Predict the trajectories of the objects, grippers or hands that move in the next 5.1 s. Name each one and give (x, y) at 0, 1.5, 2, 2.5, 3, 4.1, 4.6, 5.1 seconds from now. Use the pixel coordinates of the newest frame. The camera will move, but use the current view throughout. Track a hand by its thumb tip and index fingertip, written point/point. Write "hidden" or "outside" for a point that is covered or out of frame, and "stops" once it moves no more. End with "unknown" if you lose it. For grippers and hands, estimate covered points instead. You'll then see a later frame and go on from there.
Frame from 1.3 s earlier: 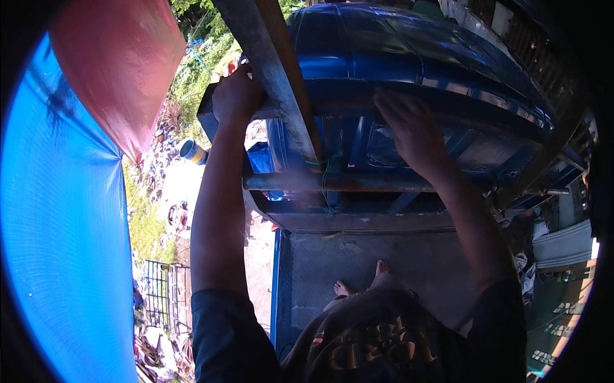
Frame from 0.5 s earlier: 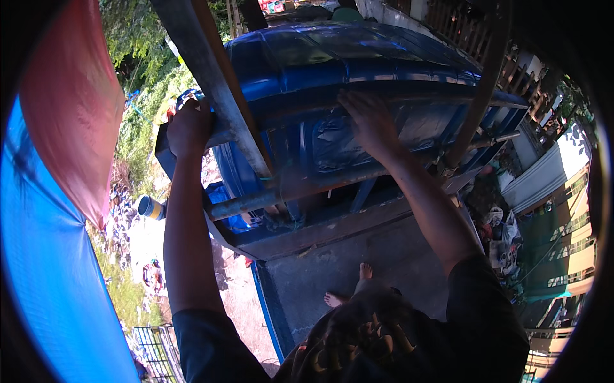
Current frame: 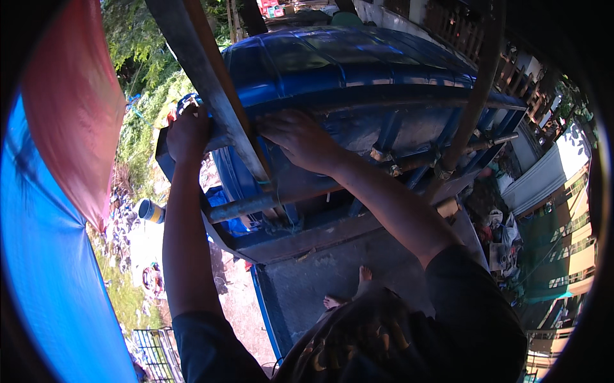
left hand: (203, 110)/(197, 114) (197, 116)/(192, 115) (195, 122)/(187, 116) (200, 125)/(190, 120) (199, 122)/(191, 120) (198, 126)/(183, 120) (145, 126)/(137, 128) (152, 117)/(146, 116)
right hand: (283, 140)/(267, 130) (310, 135)/(294, 119) (334, 128)/(323, 110) (415, 114)/(409, 94) (407, 86)/(409, 90) (290, 118)/(277, 112) (186, 121)/(185, 125) (199, 118)/(206, 125)

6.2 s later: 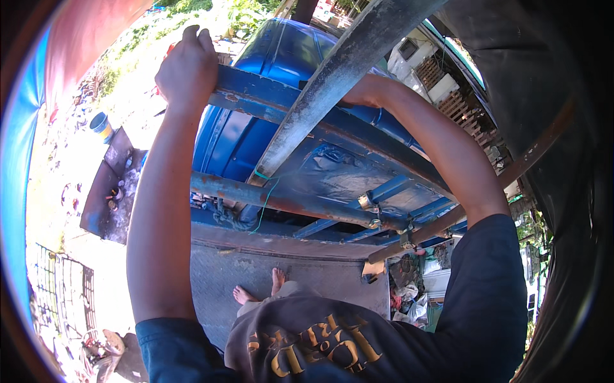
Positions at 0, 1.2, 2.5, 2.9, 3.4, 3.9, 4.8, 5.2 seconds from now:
dark sandpaper sheet: hidden hidden (261, 72) (241, 68) (285, 86) (440, 147) outside (406, 317)
left hand: (208, 40)/(199, 36) (205, 40)/(194, 34) (198, 35)/(187, 24) (200, 35)/(190, 26) (201, 34)/(192, 24) (256, 91)/(252, 64) (423, 134)/(406, 125) (445, 165)/(435, 163)
right hand: (341, 111)/(320, 102) (425, 163)/(418, 161) (271, 67)/(259, 72) (251, 74)/(244, 73) (301, 89)/(293, 92) (441, 147)/(436, 145) (347, 380)/(342, 382) (410, 316)/(408, 313)

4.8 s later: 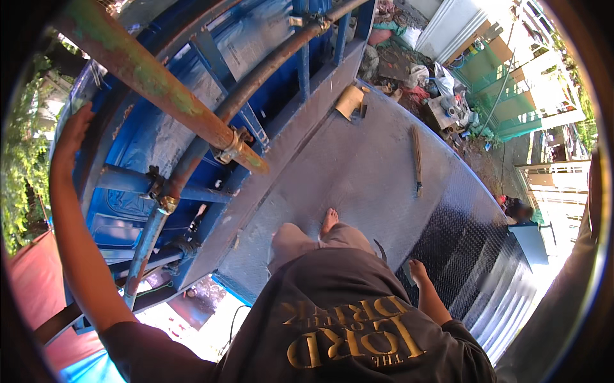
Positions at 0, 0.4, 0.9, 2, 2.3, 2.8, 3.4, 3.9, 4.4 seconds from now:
dark sandpaper sheet: (409, 273) (388, 165) hidden hidden hidden hidden hidden hidden hidden
left hand: (84, 106)/(90, 108) (116, 72)/(126, 73) (80, 146)/(82, 148) (73, 182)/(65, 171) (74, 164)/(66, 152) (73, 159)/(68, 147) (73, 167)/(67, 153) stops
right hand: (407, 260)/(407, 262) (390, 161)/(386, 156) (178, 9)/(177, 15) (134, 50)/(146, 62) (121, 87)/(123, 90) (116, 70)/(122, 83) (147, 78)/(131, 82) (184, 38)/(171, 35) outside

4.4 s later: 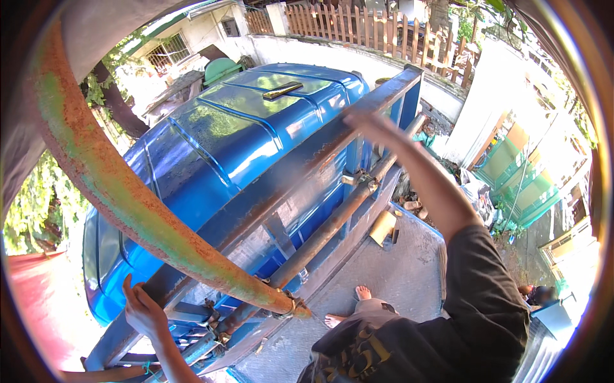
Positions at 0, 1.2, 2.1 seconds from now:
left hand: (133, 288)/(127, 274) (328, 271)/(313, 248) (274, 161)/(259, 167)
right hand: (349, 119)/(342, 115) (389, 110)/(374, 92) (413, 90)/(403, 82)

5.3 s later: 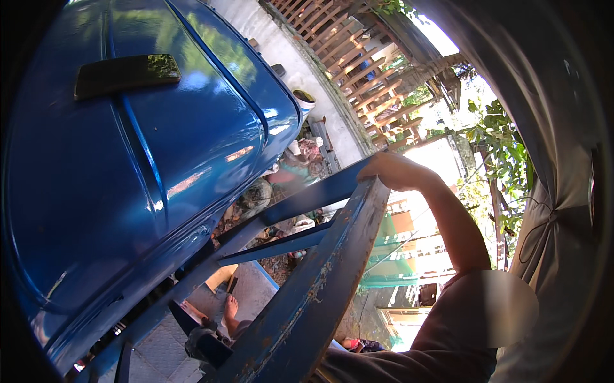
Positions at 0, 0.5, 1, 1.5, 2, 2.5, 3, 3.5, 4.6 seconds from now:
dark sandpaper sheet: hidden hidden hidden (345, 219) (265, 296) (307, 232) (304, 234) (258, 281) (286, 301)
right hand: (384, 172)/(366, 175) (348, 252)/(318, 246) (342, 235)/(324, 224) (360, 219)/(343, 206) (286, 277)/(258, 265) (330, 227)/(308, 220) (320, 227)/(316, 234) (301, 249)/(243, 280) (304, 282)/(273, 285)

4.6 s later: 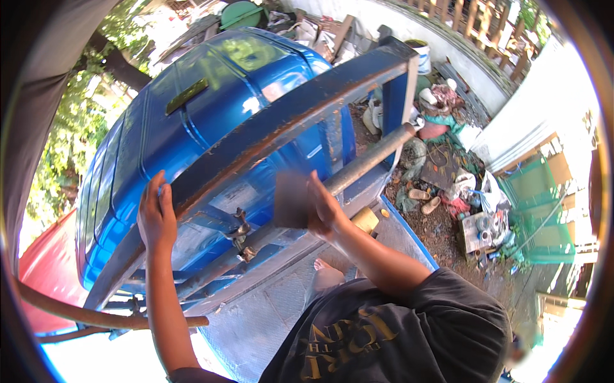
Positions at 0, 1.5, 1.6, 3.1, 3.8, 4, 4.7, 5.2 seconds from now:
dark sandpaper sheet: (293, 199) (387, 191) (391, 184) hidden hidden hidden (382, 101) (384, 90)
left hand: (163, 188)/(161, 176) (388, 202)/(388, 197) (394, 190)/(394, 186) (405, 141)/(401, 136) (408, 142)/(403, 136) (406, 146)/(401, 140) (389, 110)/(389, 105) (392, 106)/(389, 111)
right hand: (304, 180)/(287, 185) (375, 78)/(374, 61) (364, 70)/(361, 52) (373, 84)/(353, 55) (375, 85)/(354, 54) (374, 86)/(353, 54) (406, 67)/(403, 32) (444, 296)/(450, 295)

